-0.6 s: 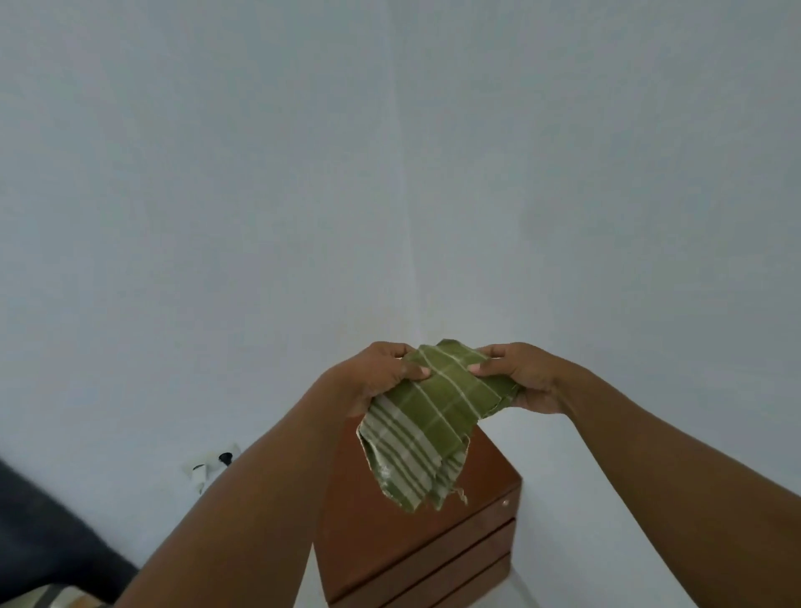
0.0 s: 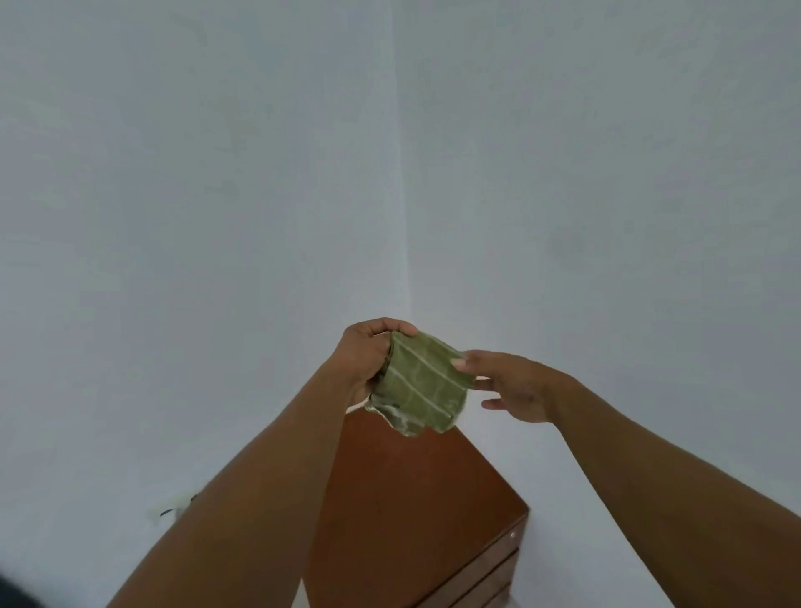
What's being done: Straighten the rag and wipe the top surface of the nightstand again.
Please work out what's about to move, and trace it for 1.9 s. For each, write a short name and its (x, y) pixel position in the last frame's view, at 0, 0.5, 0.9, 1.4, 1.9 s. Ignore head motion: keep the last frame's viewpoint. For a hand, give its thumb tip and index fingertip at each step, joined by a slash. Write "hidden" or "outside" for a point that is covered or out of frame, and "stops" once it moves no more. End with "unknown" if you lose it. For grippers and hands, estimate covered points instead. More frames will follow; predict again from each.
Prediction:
green plaid rag: (422, 382) (454, 404) (476, 481) (482, 494) (477, 489)
left hand: (397, 350)/(416, 341) (421, 411)/(422, 418) (445, 481)/(450, 480) (457, 491)/(456, 487) (486, 530)/(464, 490)
right hand: (452, 364)/(445, 367) (465, 389)/(458, 384) (488, 477)/(487, 473) (498, 497)/(502, 489) (494, 518)/(490, 498)

